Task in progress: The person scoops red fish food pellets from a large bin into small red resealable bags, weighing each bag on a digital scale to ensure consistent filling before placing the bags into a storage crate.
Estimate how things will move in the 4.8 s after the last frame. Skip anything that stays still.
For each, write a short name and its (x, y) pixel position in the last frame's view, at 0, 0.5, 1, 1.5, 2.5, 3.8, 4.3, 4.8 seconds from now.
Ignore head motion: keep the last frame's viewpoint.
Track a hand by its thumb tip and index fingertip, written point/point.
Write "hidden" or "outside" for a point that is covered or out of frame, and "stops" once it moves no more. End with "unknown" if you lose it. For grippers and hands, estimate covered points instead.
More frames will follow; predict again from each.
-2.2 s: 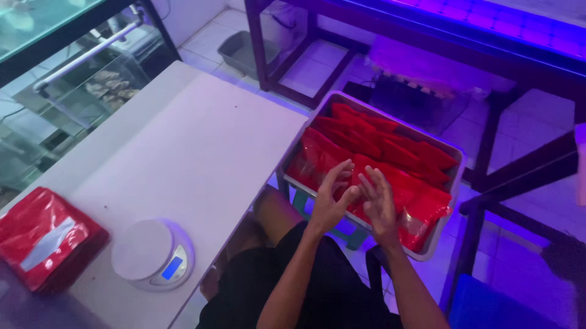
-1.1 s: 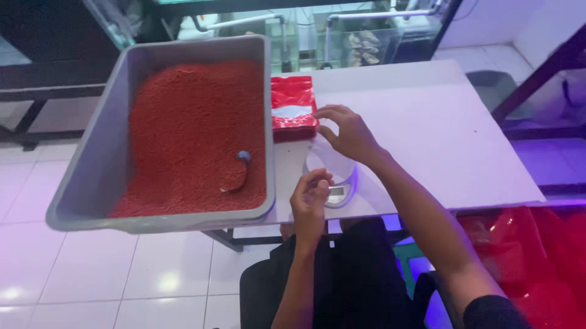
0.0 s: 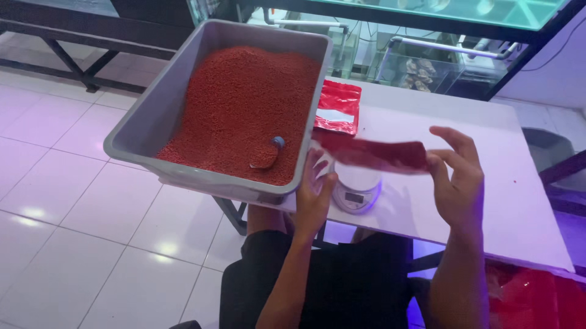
red resealable pouch with clear window: (374, 154) (385, 151) (370, 186) (375, 179) (384, 157) (403, 166) (394, 169) (337, 136)
left hand: (333, 173)/(313, 148) (356, 185)/(355, 182) (425, 213)/(412, 213) (410, 214)/(403, 192) (407, 203)/(405, 178) (355, 150)/(352, 150) (337, 162)/(330, 146) (345, 173)/(357, 135)
right hand: (430, 155)/(420, 153) (490, 182)/(507, 164) (401, 211)/(413, 198) (411, 208)/(409, 201) (424, 226)/(424, 201) (423, 201)/(414, 198) (414, 220)/(410, 201) (355, 208)/(354, 167)

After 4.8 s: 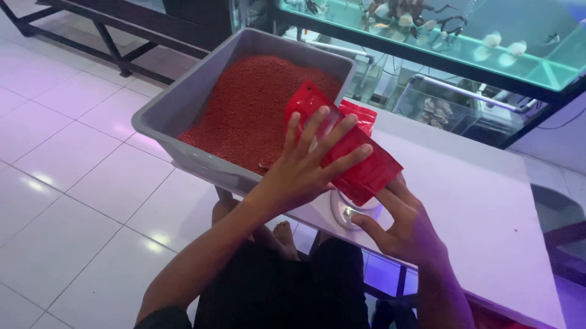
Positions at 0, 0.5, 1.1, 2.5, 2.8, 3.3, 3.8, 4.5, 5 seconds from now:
red resealable pouch with clear window: (346, 146) (284, 117) (248, 92) (253, 119) (249, 113) (242, 107) (245, 110) (250, 117) (248, 115)
clear plastic scoop with blue cap: (277, 158) (277, 158) (277, 158) (279, 72) (281, 68) (267, 146) (285, 129) (268, 84) (289, 90)
left hand: (348, 186)/(365, 149) (302, 142)/(287, 94) (262, 117)/(239, 73) (260, 141)/(246, 103) (259, 134)/(238, 95) (254, 130)/(228, 91) (255, 133)/(234, 95) (259, 136)/(243, 103) (258, 137)/(240, 100)
right hand: (351, 216)/(357, 177) (307, 158)/(297, 132) (301, 128)/(291, 124) (314, 75)/(276, 72) (316, 73)/(276, 48) (283, 145)/(279, 146) (298, 125)/(293, 125) (301, 87)/(273, 72) (305, 88)/(302, 93)

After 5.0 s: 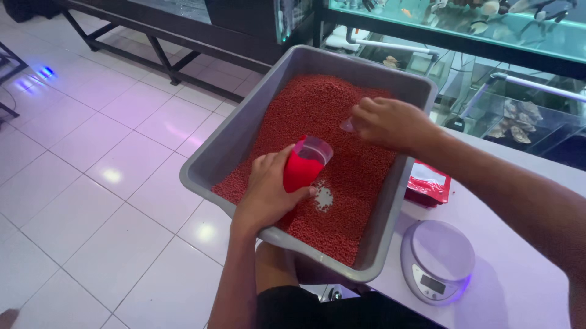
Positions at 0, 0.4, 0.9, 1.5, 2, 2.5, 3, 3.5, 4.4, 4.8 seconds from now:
clear plastic scoop with blue cap: (351, 124) (346, 200) (369, 151) (344, 123) (345, 157) (340, 208) (364, 152) (338, 125) (350, 212) (365, 164)
right hand: (371, 122)/(366, 126) (358, 199)/(358, 194) (391, 148)/(373, 133) (390, 130)/(358, 114) (372, 149)/(359, 152) (346, 219)/(357, 209) (389, 155)/(370, 133) (375, 127)/(352, 116) (358, 223)/(355, 214) (389, 161)/(370, 145)

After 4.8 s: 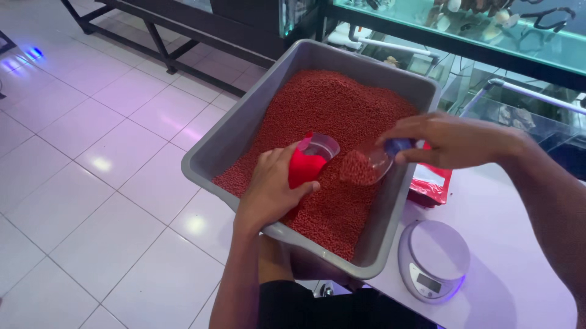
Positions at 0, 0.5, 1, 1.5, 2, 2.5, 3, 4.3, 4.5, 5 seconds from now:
clear plastic scoop with blue cap: (371, 163) (346, 124) (349, 190) (353, 200) (365, 133) (343, 106) (334, 206) (339, 126) (340, 106) (324, 207)
right hand: (396, 160)/(376, 144) (380, 130)/(363, 117) (366, 167)/(372, 175) (368, 203)/(367, 196) (394, 136)/(374, 112) (374, 112)/(357, 97) (349, 212)/(340, 210) (368, 131)/(350, 118) (371, 116)/(349, 97) (351, 215)/(342, 209)

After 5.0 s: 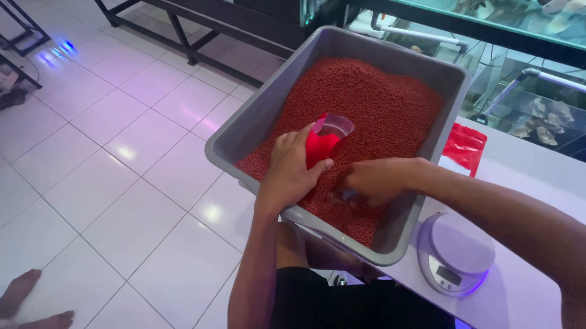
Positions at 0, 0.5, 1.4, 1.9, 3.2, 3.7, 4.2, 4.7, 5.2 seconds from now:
red resealable pouch with clear window: (325, 142) (327, 144) (329, 146) (321, 139) (326, 152) (321, 138) (379, 141) (535, 226) (559, 288)
clear plastic scoop with blue cap: (342, 196) (380, 154) (363, 89) (333, 176) (357, 103) (372, 157) stops
left hand: (333, 164)/(315, 123) (337, 169)/(317, 125) (335, 167)/(316, 126) (329, 162)/(308, 123) (336, 170)/(319, 127) (337, 152)/(310, 117) (423, 169)/(367, 112) outside/(549, 189) (535, 262)/(532, 259)
right hand: (370, 204)/(361, 197) (404, 151)/(385, 137) (396, 99)/(380, 82) (353, 172)/(341, 174) (385, 116)/(371, 99) (378, 172)/(367, 134) (398, 219)/(418, 149) (533, 259)/(504, 257) outside/(568, 313)

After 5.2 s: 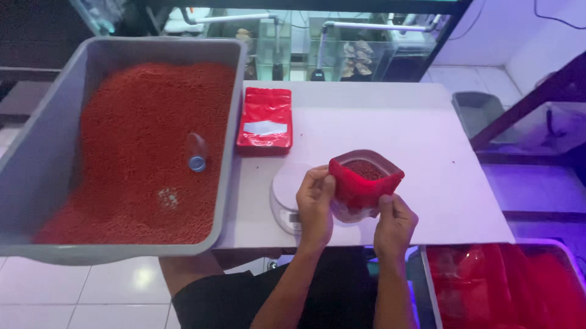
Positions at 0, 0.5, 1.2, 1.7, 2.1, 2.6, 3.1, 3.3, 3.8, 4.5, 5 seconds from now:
red resealable pouch with clear window: (363, 185) (377, 194) (377, 187) (315, 167) (305, 166) (305, 166) (305, 166) (304, 166) (310, 164) (265, 161) (250, 160)
left hand: (331, 177)/(329, 175) (347, 188)/(345, 172) (344, 186)/(364, 171) (282, 168)/(306, 150) (250, 178)/(263, 156) (249, 186)/(258, 165) (258, 194)/(265, 170) (290, 205)/(272, 169) (322, 195)/(288, 153) (251, 184)/(246, 152) (241, 183)/(244, 154)
right hand: (386, 196)/(376, 198) (413, 210)/(410, 186) (394, 196)/(366, 197) (326, 170)/(309, 175) (335, 184)/(335, 163) (328, 192)/(333, 168) (324, 197)/(332, 173) (321, 202)/(329, 176) (306, 215)/(328, 181) (298, 194)/(334, 144) (288, 179)/(315, 127)

